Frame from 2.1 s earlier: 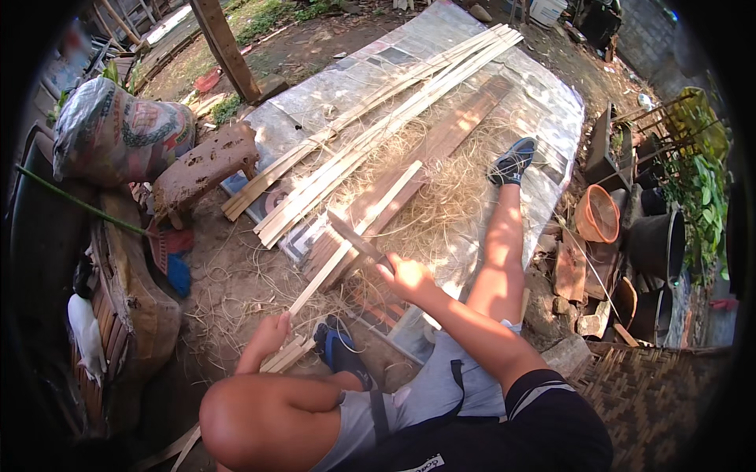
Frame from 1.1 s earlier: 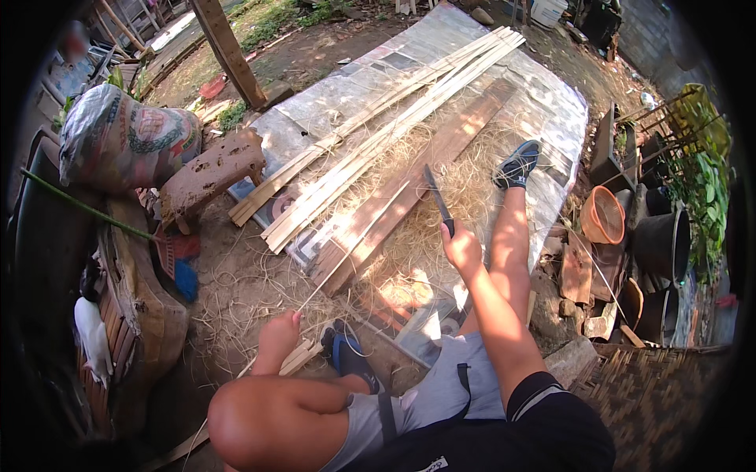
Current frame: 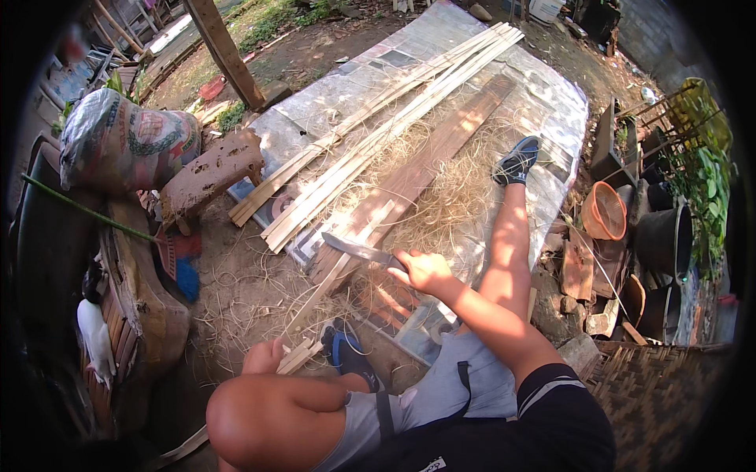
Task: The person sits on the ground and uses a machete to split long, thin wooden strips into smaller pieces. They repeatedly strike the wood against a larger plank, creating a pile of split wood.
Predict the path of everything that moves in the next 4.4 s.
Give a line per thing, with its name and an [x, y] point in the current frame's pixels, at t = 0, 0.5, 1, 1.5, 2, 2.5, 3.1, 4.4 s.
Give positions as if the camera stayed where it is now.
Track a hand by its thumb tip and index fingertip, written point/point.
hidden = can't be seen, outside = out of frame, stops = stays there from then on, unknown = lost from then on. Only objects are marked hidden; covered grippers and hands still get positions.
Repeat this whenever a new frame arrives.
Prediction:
machete with dark handle: [364, 253] [388, 235] [358, 266] [359, 269] [378, 242] [360, 250] [425, 211] [434, 228]
long thin wooden strip: [285, 333] [286, 326] [287, 328] [283, 329] [294, 319] [299, 312] [302, 320] [272, 345]
left hand: [279, 341]/[277, 353] [276, 332]/[276, 348] [266, 347]/[265, 362] [264, 347]/[264, 363] [312, 311]/[303, 308] [310, 304]/[305, 311] [323, 302]/[314, 309] [318, 301]/[310, 306]
right hand: [392, 270]/[401, 254] [400, 267]/[410, 251] [390, 282]/[398, 265] [395, 283]/[398, 263] [395, 271]/[406, 257] [389, 276]/[396, 265] [423, 237]/[435, 219] [371, 307]/[380, 315]

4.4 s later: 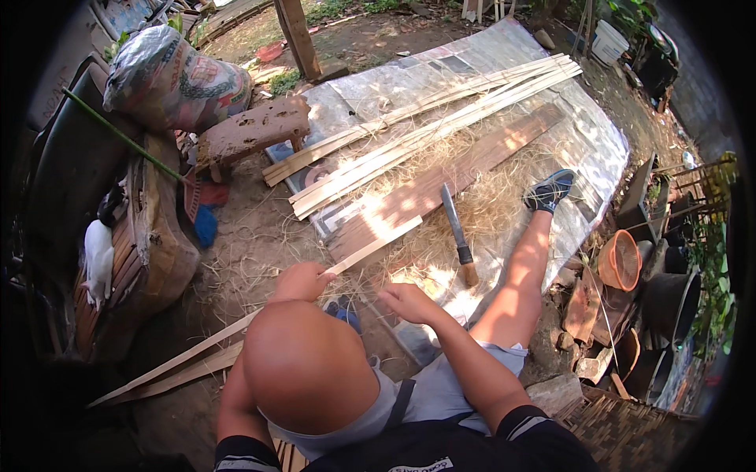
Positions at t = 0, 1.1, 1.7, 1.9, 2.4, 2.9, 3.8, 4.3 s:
machete with dark handle: [458, 234] [457, 229] [453, 227] [452, 227] [450, 226] [455, 205] [383, 238] [353, 272]
long thin wooden strip: [278, 304] [237, 314] stops
long thin wooden strip: hidden hidden [456, 115] [451, 117] [409, 15] [483, 149] [474, 177] [475, 180]
left hand: [331, 276]/[321, 279] [226, 238]/[219, 237] [320, 193]/[313, 184] [321, 177]/[308, 178] [306, 87]/[303, 112] [358, 229]/[350, 237] [444, 198]/[437, 195] [444, 195]/[438, 197]
right hand: [380, 294]/[386, 304] [465, 256]/[473, 253] [455, 264]/[465, 254] [453, 264]/[463, 255] [449, 263]/[460, 256] [435, 249]/[448, 242] [393, 289]/[398, 277] [368, 315]/[368, 299]

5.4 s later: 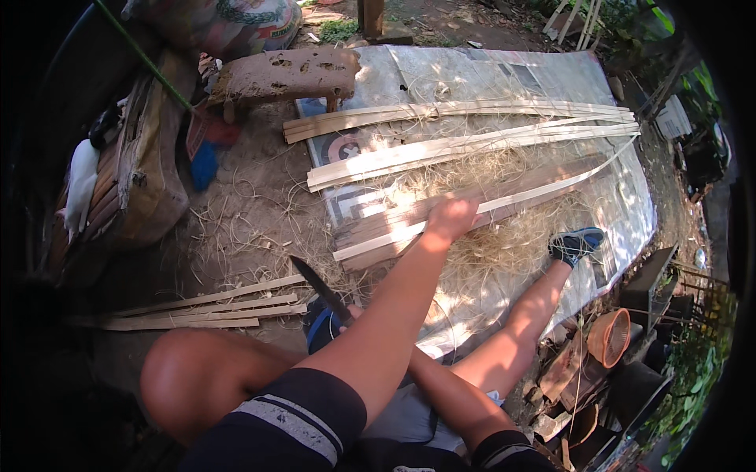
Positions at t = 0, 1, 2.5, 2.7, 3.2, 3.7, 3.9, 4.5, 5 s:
machete with dark handle: [324, 291] [403, 239] [312, 293] [359, 254] [501, 236] [441, 229] [509, 224] [394, 252] [350, 278]
long thin wooden strip: [502, 202] [504, 198] [500, 199] [500, 197] [521, 193] [509, 200] [515, 203] [490, 203] [489, 220]
left hand: [484, 216]/[473, 204] [481, 209]/[470, 205] [471, 218]/[466, 208] [478, 220]/[468, 209] [347, 243]/[327, 248] [309, 261]/[304, 270] [310, 261]/[305, 270] [315, 270]/[306, 267] [314, 269]/[308, 276]
right hand: [349, 318]/[357, 310] [378, 311]/[386, 290] [344, 331]/[343, 312] [358, 323]/[363, 297] [486, 270]/[505, 263] [443, 269]/[455, 261] [486, 254]/[496, 253] [419, 287]/[433, 279] [395, 294]/[411, 283]

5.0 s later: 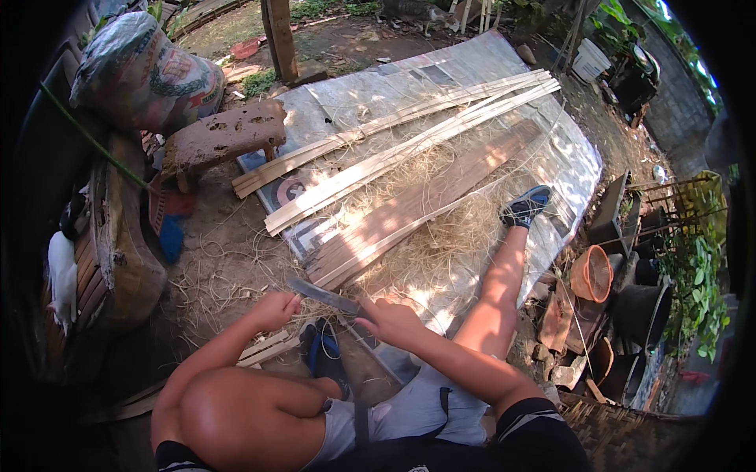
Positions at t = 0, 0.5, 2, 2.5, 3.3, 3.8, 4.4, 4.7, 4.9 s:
machete with dark handle: [331, 300] [347, 279] [327, 299] [450, 217] [453, 219] [407, 232] [424, 223] [422, 225] [399, 244]
long thin wooden strip: [437, 212] [438, 193] [440, 193] [442, 199] [430, 211] [401, 225] [390, 236] [383, 241] [381, 242]
left hand: [297, 300]/[294, 310] [285, 305]/[280, 324] [295, 296]/[287, 305] [276, 301]/[272, 316] [303, 295]/[290, 300] [285, 304]/[277, 305] [288, 299]/[279, 301] [280, 297]/[271, 299] [273, 302]/[264, 303]
right hand: [374, 301]/[385, 289] [389, 291]/[400, 277] [377, 295]/[387, 282] [440, 247]/[451, 249] [444, 253]/[453, 250] [435, 253]/[445, 249] [423, 260]/[436, 252] [432, 259]/[444, 244] [434, 258]/[445, 244]

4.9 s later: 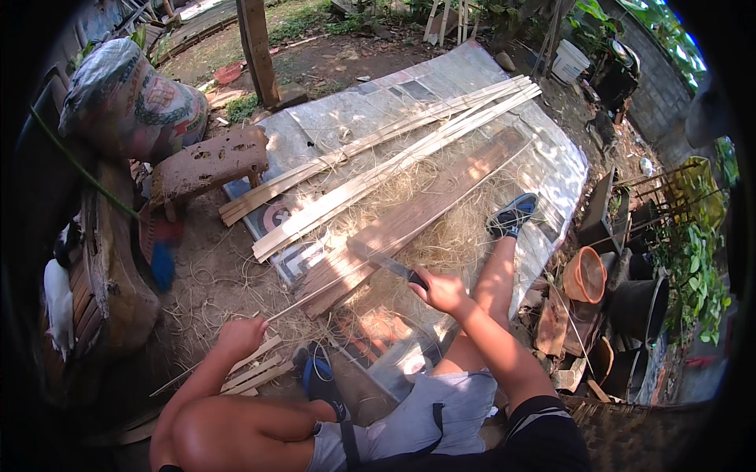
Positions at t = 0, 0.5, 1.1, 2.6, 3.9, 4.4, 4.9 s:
machete with dark handle: [387, 263] [400, 248] [443, 235] [389, 257] [375, 263] stops
long thin wooden strip: [369, 262] [367, 257] [366, 261] [330, 287] [302, 295] stops
left hand: [266, 326]/[258, 327] [255, 329]/[251, 347] [256, 326]/[254, 335] [282, 333]/[275, 329] [292, 308]/[294, 294] [291, 306]/[291, 300] [291, 308]/[289, 302]
right hand: [423, 274]/[433, 260] [411, 278]/[420, 270] [426, 270]/[436, 266] [398, 292]/[409, 279] [388, 294]/[398, 282] stops

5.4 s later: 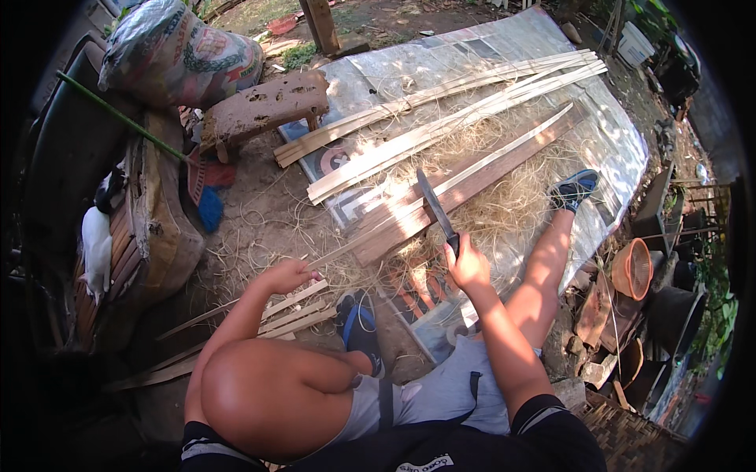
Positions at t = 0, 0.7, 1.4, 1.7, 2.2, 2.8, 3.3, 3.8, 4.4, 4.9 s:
machete with dark handle: [438, 211] [433, 212] [531, 160] [383, 249] [480, 196] [418, 216] [399, 238] [480, 190] [433, 210] [557, 182]
long thin wooden strip: [348, 245] [365, 238] [369, 238] [371, 244] [365, 244] [367, 241] [374, 241] [367, 245] [369, 242] [382, 239]
left hand: [315, 274]/[315, 276] [331, 268]/[323, 275] [285, 287]/[283, 301] [324, 277]/[319, 291] [308, 282]/[308, 292] [339, 262]/[331, 272] [335, 271]/[327, 288] [296, 292]/[290, 311] [324, 275]/[314, 279] [300, 281]/[293, 285]
right hand: [447, 245]/[461, 234] [449, 241]/[461, 226] [526, 188]/[536, 190] [412, 280]/[420, 262] [478, 228]/[488, 223] [434, 247]/[444, 237] [421, 266]/[430, 254] [484, 215]/[493, 213] [448, 243]/[459, 228] [537, 198]/[550, 201]

